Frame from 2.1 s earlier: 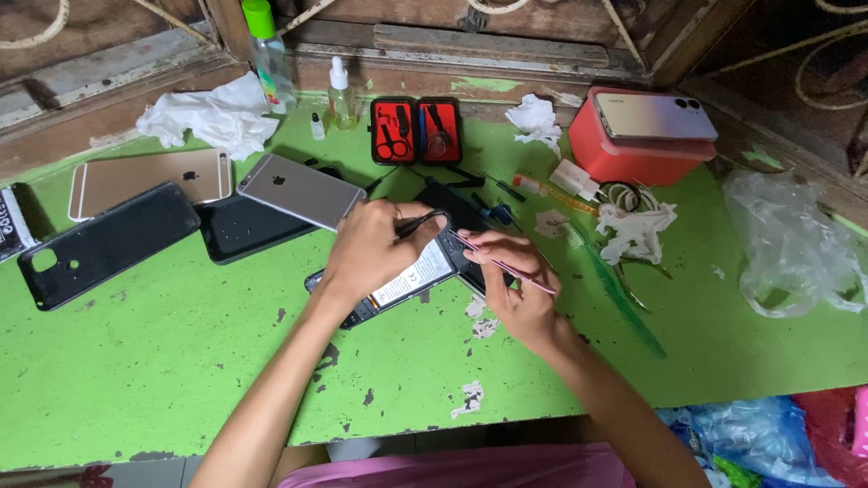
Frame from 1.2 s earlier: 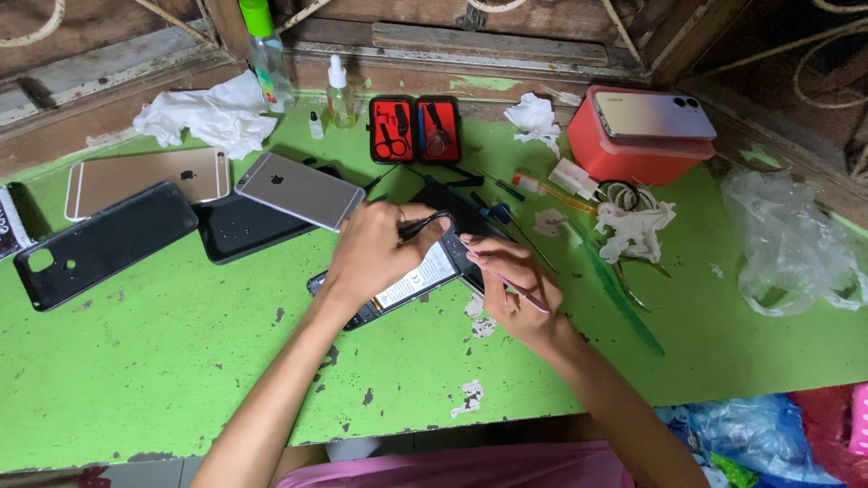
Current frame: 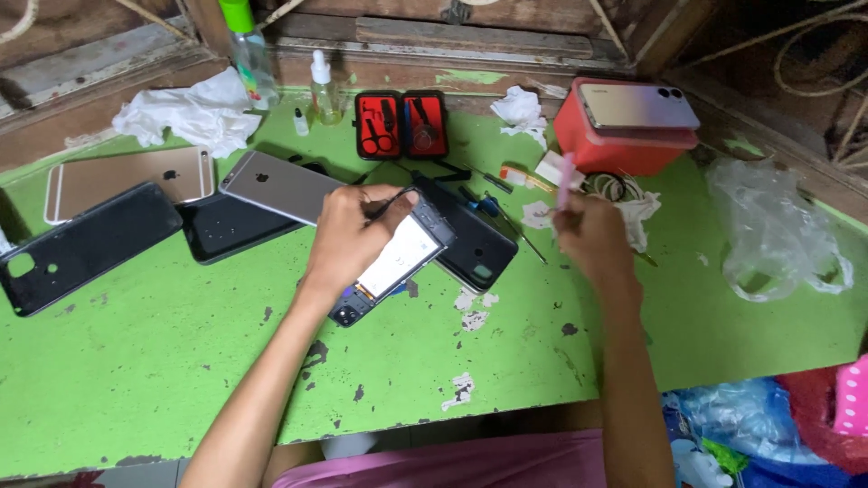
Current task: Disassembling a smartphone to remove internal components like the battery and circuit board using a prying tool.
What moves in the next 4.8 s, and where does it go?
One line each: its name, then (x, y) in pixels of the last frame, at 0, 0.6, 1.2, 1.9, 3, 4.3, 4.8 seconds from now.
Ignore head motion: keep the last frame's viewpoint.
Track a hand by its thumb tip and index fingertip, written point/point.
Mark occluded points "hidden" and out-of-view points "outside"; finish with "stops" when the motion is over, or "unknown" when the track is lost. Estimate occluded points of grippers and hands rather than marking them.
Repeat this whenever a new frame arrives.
opened smartphone with exposed battery: (389, 258) (388, 261) (384, 262) (379, 268) (379, 295) (395, 289) (391, 286)
pink tweezers: (564, 183) (525, 200) (519, 206) stops
small black screwdriver: hidden hidden hidden hidden (494, 181) (501, 191) (503, 210)
left hand: (417, 206)/(425, 210) (410, 205)/(419, 212) (409, 204)/(418, 210) (424, 242)/(416, 230) (445, 284)/(438, 241) (458, 295)/(452, 259) (457, 296)/(455, 259)
right hand: (552, 225)/(552, 220) (527, 245)/(531, 242) (587, 214)/(578, 210) (522, 221)/(521, 222) (506, 199)/(499, 193) (492, 215)/(496, 188) (485, 245)/(522, 175)

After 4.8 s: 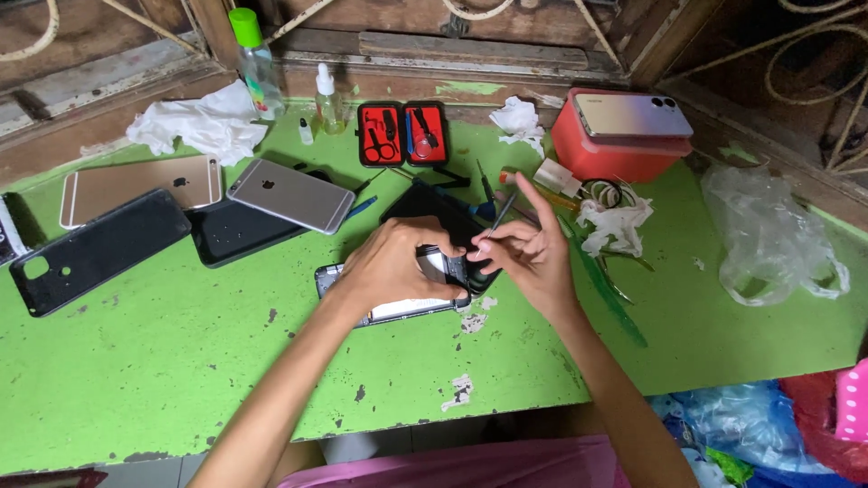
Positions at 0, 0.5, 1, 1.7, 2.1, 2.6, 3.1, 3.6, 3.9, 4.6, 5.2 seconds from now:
small black screwdriver: (502, 214) (507, 239) (485, 261) (478, 272) (475, 286) (479, 286) (471, 283) (467, 280) (467, 277) (479, 290) (486, 292)
right hand: (484, 248)/(520, 181) (502, 251)/(536, 216) (471, 269)/(490, 261) (471, 284)/(478, 277) (466, 295)/(467, 291) (481, 311)/(485, 293) (475, 292)/(474, 296) (479, 284)/(474, 286) (480, 291)/(471, 288) (485, 322)/(479, 325) (491, 323)/(498, 316)

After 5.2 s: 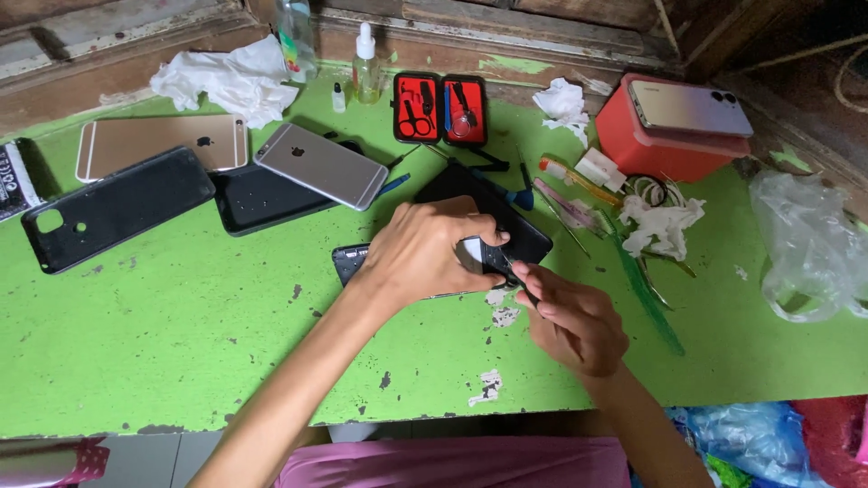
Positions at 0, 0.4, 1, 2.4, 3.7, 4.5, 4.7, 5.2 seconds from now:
opened smartphone with exposed battery: (418, 267) (420, 268) (416, 265) (413, 259) (418, 251) (482, 220) (495, 232) (493, 220)
small black screwdriver: (523, 286) (521, 288) (514, 284) (509, 284) (581, 237) (571, 262) (575, 247) (585, 209)
left hand: (488, 285)/(487, 247) (487, 284)/(488, 249) (490, 281)/(489, 245) (483, 273)/(481, 238) (485, 264)/(480, 223) (444, 204)/(462, 192) (471, 260)/(490, 232) (473, 237)/(488, 214)
right hand: (524, 320)/(536, 313) (535, 322)/(537, 303) (523, 339)/(510, 305) (520, 316)/(509, 275) (575, 232)/(586, 229) (553, 194)/(542, 200) (560, 183)/(550, 205) (543, 194)/(560, 171)

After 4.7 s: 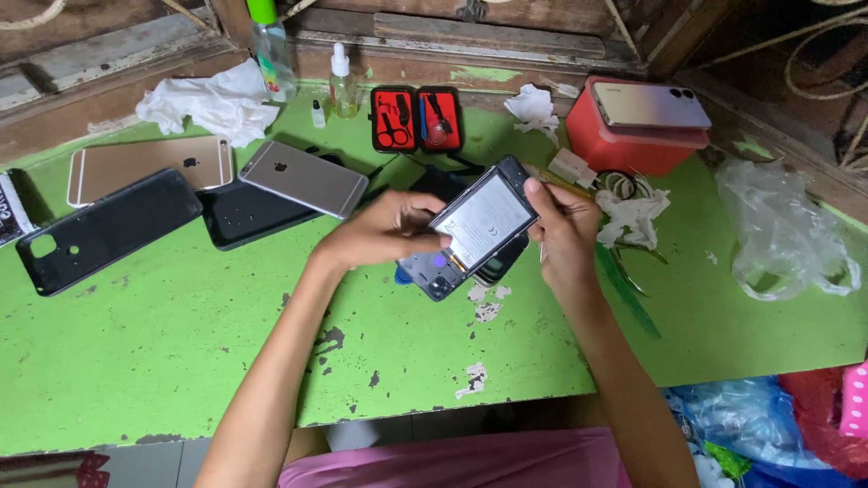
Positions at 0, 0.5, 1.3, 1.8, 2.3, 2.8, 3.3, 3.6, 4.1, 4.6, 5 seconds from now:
small black screwdriver: (546, 238) (553, 201) hidden hidden hidden hidden hidden hidden hidden hidden hidden
left hand: (448, 255)/(465, 228) (450, 234)/(462, 211) (452, 230)/(464, 202) (451, 239)/(466, 208) (450, 235)/(465, 204) (449, 237)/(463, 206) (453, 248)/(475, 218) (454, 250)/(473, 223) (453, 254)/(469, 225) (456, 258)/(473, 229) (458, 261)/(477, 232)
right hand: (527, 179)/(519, 200) (512, 190)/(527, 168) (518, 193)/(536, 173) (517, 193)/(535, 172) (517, 192)/(534, 174) (516, 191)/(535, 174) (524, 197)/(536, 181) (525, 200)/(537, 184) (523, 207)/(530, 189) (532, 207)/(541, 187) (530, 209)/(540, 192)

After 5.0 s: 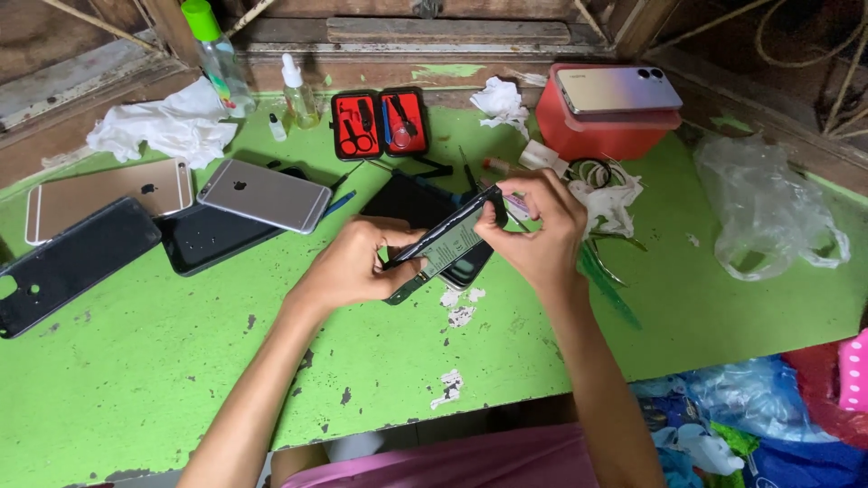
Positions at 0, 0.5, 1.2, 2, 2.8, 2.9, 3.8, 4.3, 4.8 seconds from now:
opened smartphone with exposed battery: (443, 243) (444, 235) (440, 228) (436, 230) (431, 235) (426, 224) (424, 221) (421, 226) (419, 229)
small black screwdriver: hidden hidden (542, 207) hidden hidden hidden (530, 200) (524, 210) (523, 206)
left hand: (421, 268)/(438, 236) (420, 263)/(435, 227) (410, 264)/(418, 260) (415, 261)/(419, 263) (412, 254)/(425, 229) (407, 246)/(418, 221) stops
right hand: (496, 207)/(502, 189) (495, 200)/(503, 181) (470, 209)/(502, 179) (462, 204)/(481, 176) (467, 213)/(492, 164) (468, 212)/(494, 171) (460, 205)/(492, 170) (464, 209)/(487, 171) (463, 209)/(485, 179)

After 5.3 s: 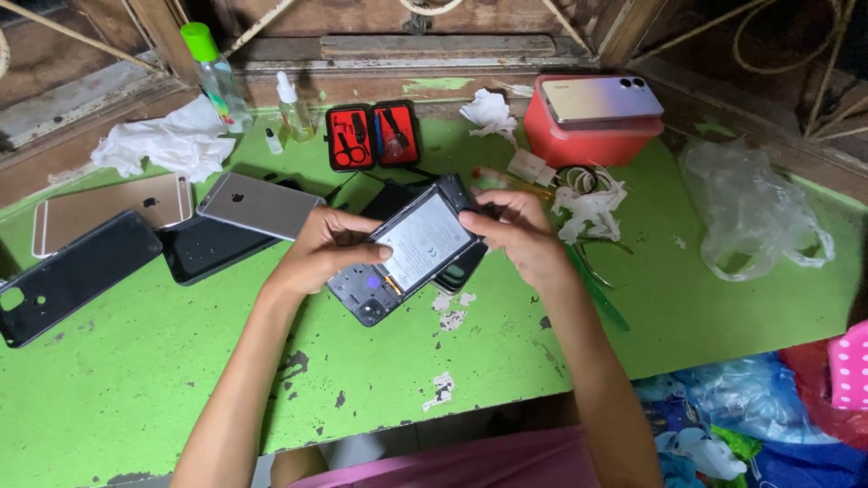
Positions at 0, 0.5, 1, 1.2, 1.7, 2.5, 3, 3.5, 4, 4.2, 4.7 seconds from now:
opened smartphone with exposed battery: (407, 249) (403, 173) (361, 182) (384, 190) (375, 194) (367, 183) stops
small black screwdriver: (484, 240) (464, 263) (492, 214) (484, 208) (455, 210) (430, 254) (422, 259) (416, 263) (418, 263) (414, 262) (414, 253)
left hand: (390, 257)/(398, 233) (408, 216)/(371, 161) (383, 228)/(333, 165) (406, 247)/(352, 165) (389, 259)/(337, 168) (392, 259)/(332, 155) (394, 258)/(334, 155) (394, 258)/(336, 158) (393, 256)/(340, 161) (395, 258)/(339, 155) (390, 251)/(331, 156)
right hand: (461, 223)/(461, 210) (430, 226)/(438, 219) (483, 209)/(459, 191) (472, 209)/(462, 194) (447, 213)/(446, 198) (428, 253)/(427, 243) (420, 256)/(420, 253) (420, 260)/(414, 258) (435, 263)/(410, 251) (428, 263)/(417, 257) (430, 255)/(431, 259)

